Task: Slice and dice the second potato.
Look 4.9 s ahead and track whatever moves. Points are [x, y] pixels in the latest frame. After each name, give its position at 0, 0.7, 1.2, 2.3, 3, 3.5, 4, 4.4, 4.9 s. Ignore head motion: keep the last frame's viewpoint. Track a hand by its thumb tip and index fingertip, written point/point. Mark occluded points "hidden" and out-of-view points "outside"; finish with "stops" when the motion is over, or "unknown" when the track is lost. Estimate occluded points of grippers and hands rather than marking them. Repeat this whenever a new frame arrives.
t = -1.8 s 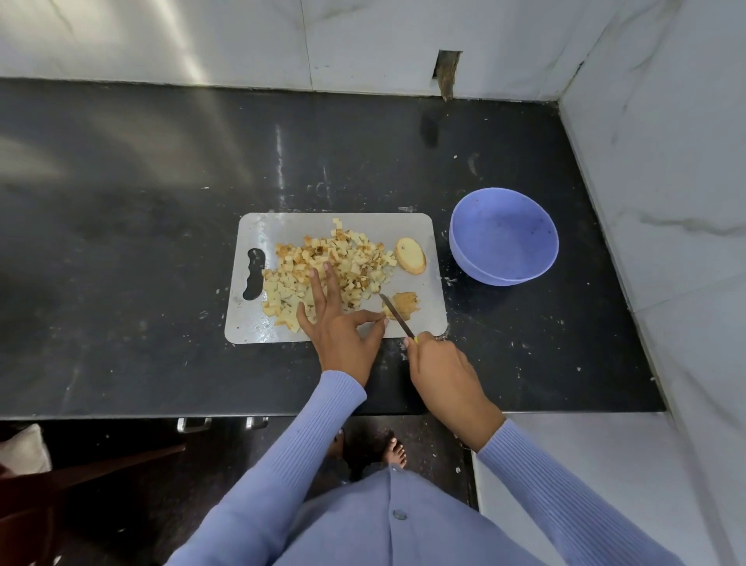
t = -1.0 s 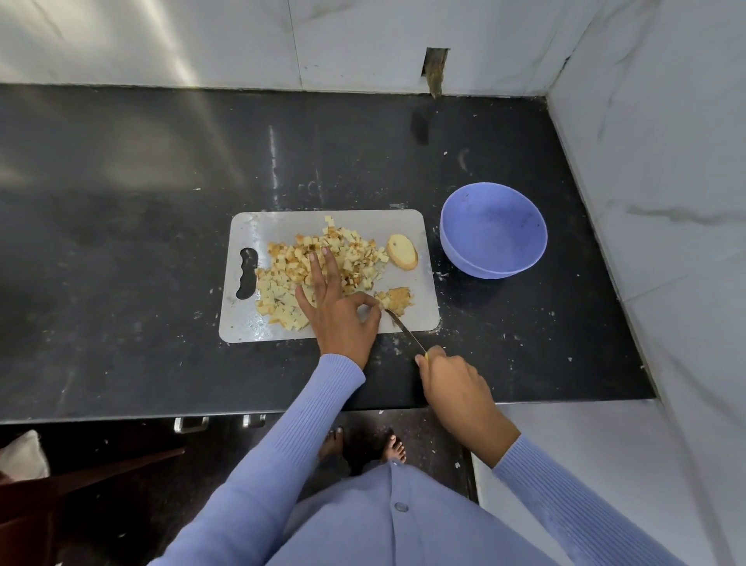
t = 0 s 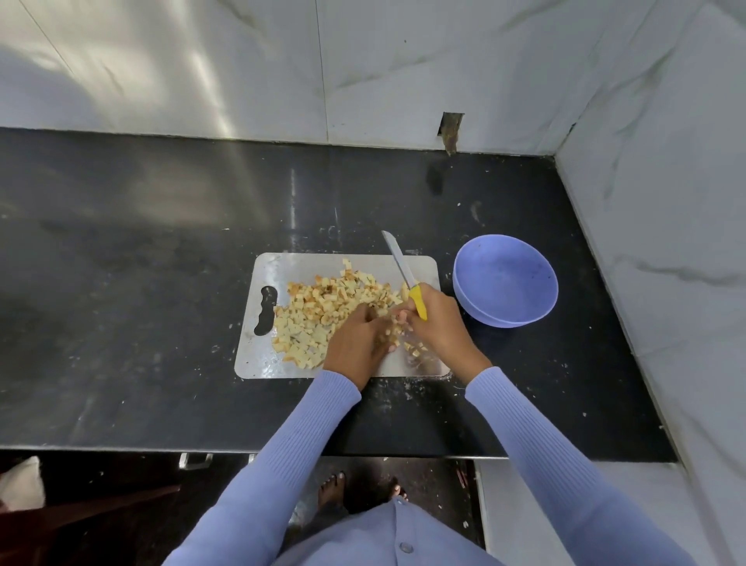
yellow-handled knife: [413, 286] [403, 282] [423, 276] [438, 317] [451, 356] [440, 364] [462, 396] [449, 368] [443, 373]
oval potato slice: hidden hidden [413, 292] [413, 334] [416, 339] stops
left hand: [387, 342]/[389, 322] [355, 315]/[369, 300] [363, 311]/[370, 303] [389, 302]/[392, 290] [405, 368]/[407, 345] [411, 365]/[409, 353] [416, 367]/[415, 358] stops
right hand: [405, 311]/[409, 310] [389, 302]/[397, 299] [413, 294]/[422, 280] [415, 336]/[431, 326] [444, 357]/[444, 369] [434, 367]/[441, 375] [456, 401]/[463, 408] [443, 367]/[449, 381] [440, 376]/[447, 380]

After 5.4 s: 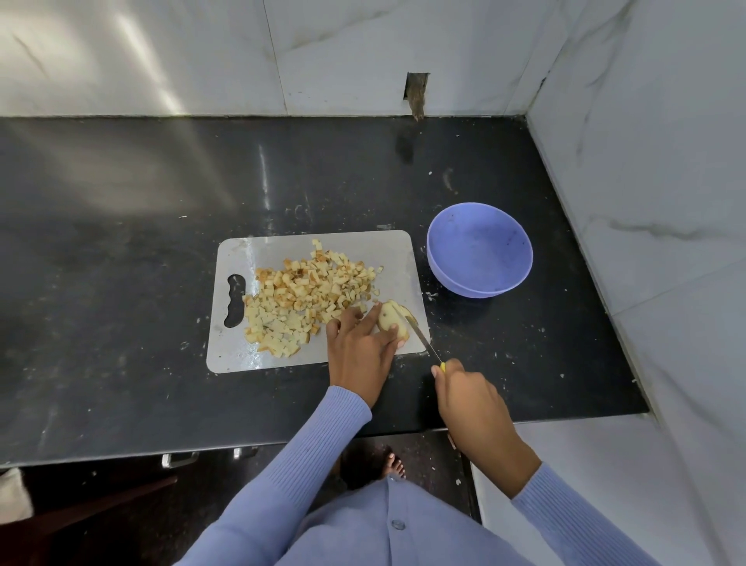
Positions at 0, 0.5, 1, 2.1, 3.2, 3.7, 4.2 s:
yellow-handled knife: [441, 363] [409, 336] [439, 369] [440, 374] [407, 346] [441, 375] [460, 356]
left hand: [391, 345]/[390, 337] [392, 342]/[390, 339] [392, 340]/[388, 339] [390, 339]/[383, 342] [382, 334]/[382, 338] [381, 335]/[382, 339] [387, 328]/[410, 302]
right hand: [434, 363]/[442, 369] [412, 345]/[418, 342] [433, 371]/[443, 380] [433, 377]/[443, 387] [404, 349]/[413, 354] [436, 377]/[445, 384] [451, 355]/[459, 374]

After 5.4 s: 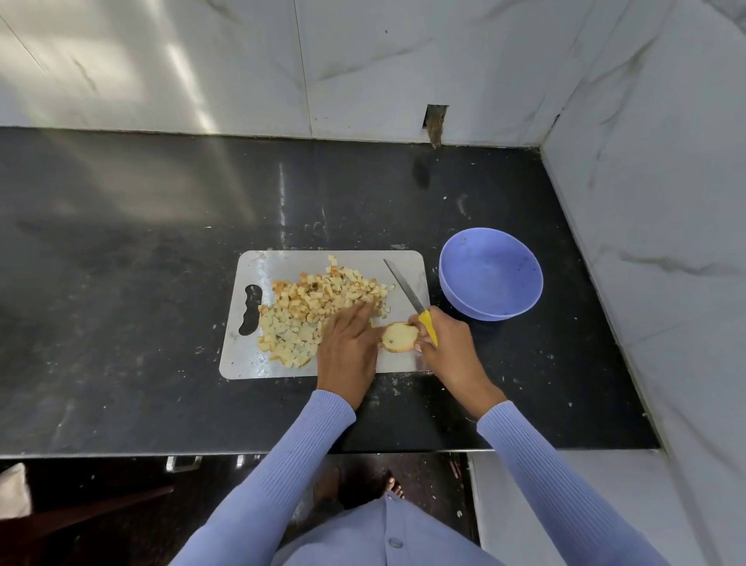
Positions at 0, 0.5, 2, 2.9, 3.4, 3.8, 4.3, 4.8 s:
yellow-handled knife: [422, 312] [440, 324] [428, 350] [423, 354] [443, 395] [426, 360] [434, 387] [420, 360]
left hand: [373, 345]/[381, 331] [397, 358]/[409, 329] [405, 354]/[406, 342] [401, 355]/[402, 341] [403, 355]/[404, 347] [396, 350]/[393, 343] [399, 346]/[395, 348] [391, 350]/[390, 350]
right hand: [415, 340]/[415, 322] [430, 339]/[432, 339] [424, 353]/[430, 363] [418, 353]/[425, 365] [437, 397]/[445, 405] [419, 358]/[426, 372] [427, 388]/[435, 397] [414, 357]/[420, 374]

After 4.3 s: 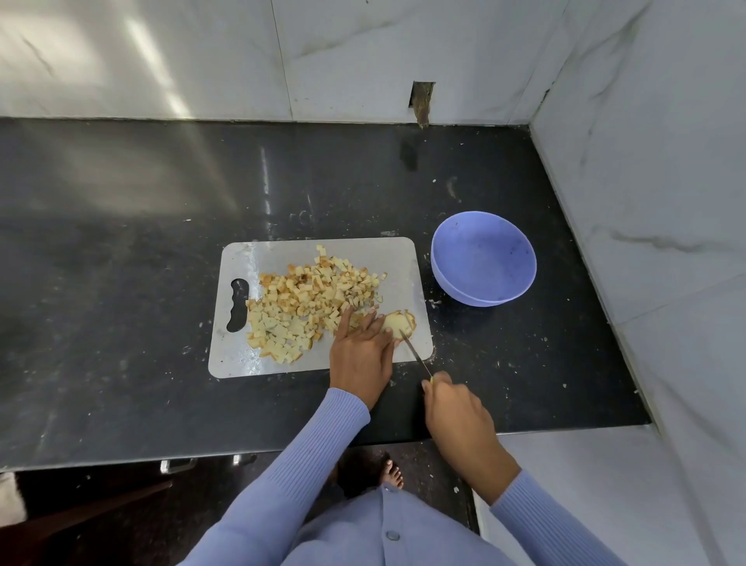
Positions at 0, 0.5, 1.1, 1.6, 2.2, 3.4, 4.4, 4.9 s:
yellow-handled knife: [430, 376] [415, 350] [432, 388] [405, 356] [424, 385] [419, 383] [442, 334] [428, 310]
left hand: [394, 336]/[389, 339] [385, 340]/[384, 341] [385, 339]/[384, 343] [379, 337]/[377, 343] [381, 335]/[380, 346] [373, 339]/[371, 347] [381, 324]/[392, 320] [385, 324]/[393, 317]
right hand: [423, 378]/[431, 385] [409, 347]/[416, 363] [426, 388]/[433, 396] [398, 351]/[407, 364] [419, 386]/[427, 394] [415, 382]/[423, 387] [433, 335]/[439, 349] [432, 328]/[435, 312]

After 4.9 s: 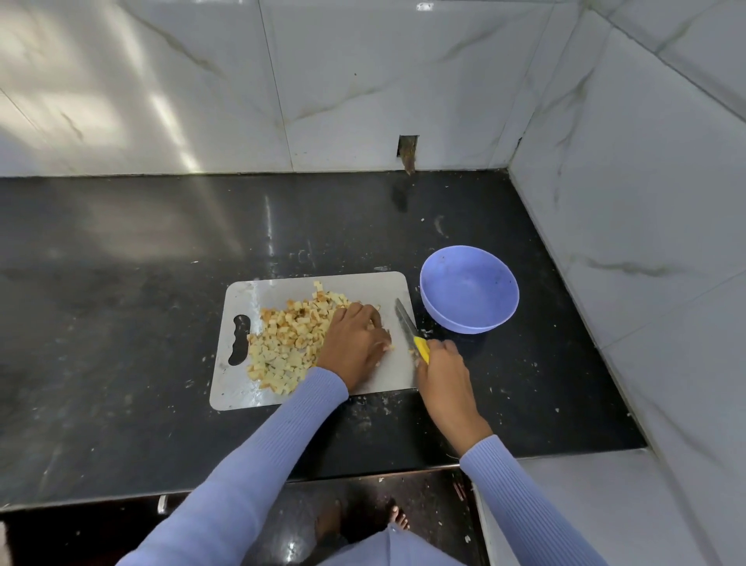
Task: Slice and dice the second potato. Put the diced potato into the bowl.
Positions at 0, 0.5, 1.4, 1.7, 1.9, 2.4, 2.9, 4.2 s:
yellow-handled knife: [418, 338] [403, 334] stops
pile of diced potato: [303, 338] [311, 337] [304, 336] [305, 338] [306, 338] [316, 331] [306, 338] [321, 340]
left hand: [379, 353]/[385, 346] [327, 350]/[338, 336] [341, 347]/[336, 338] [377, 379]/[381, 362] [369, 358]/[370, 352] [304, 345]/[307, 327] [255, 364]/[239, 334] [323, 335]/[326, 295]
right hand: [423, 355]/[426, 341] [357, 357]/[363, 317] [367, 313]/[351, 305] [403, 322]/[395, 317] [413, 341]/[407, 332] [372, 346]/[375, 326] [361, 336]/[358, 329] [350, 316]/[347, 304]

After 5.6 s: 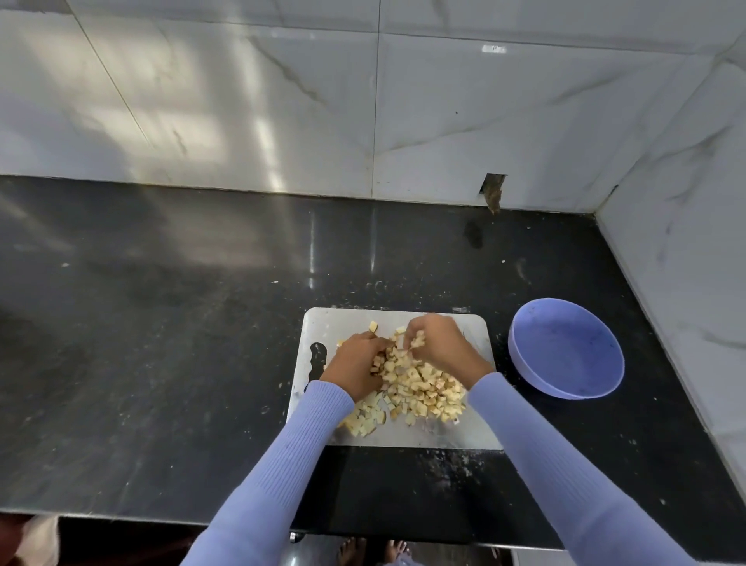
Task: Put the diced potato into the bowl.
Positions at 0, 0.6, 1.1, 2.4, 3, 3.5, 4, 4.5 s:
left hand: [383, 377]/[392, 339] [403, 377]/[419, 340] [402, 376]/[418, 350] [435, 463]/[437, 460] [434, 424]/[429, 426] [438, 427]/[431, 427] [416, 365]/[419, 365] [435, 333]/[433, 325]
right hand: [413, 352]/[403, 347] [416, 410]/[419, 347] [447, 370]/[439, 359] [492, 399]/[490, 388] [483, 396]/[479, 390] [486, 391]/[475, 387] [443, 399]/[457, 376] [445, 348]/[441, 330]

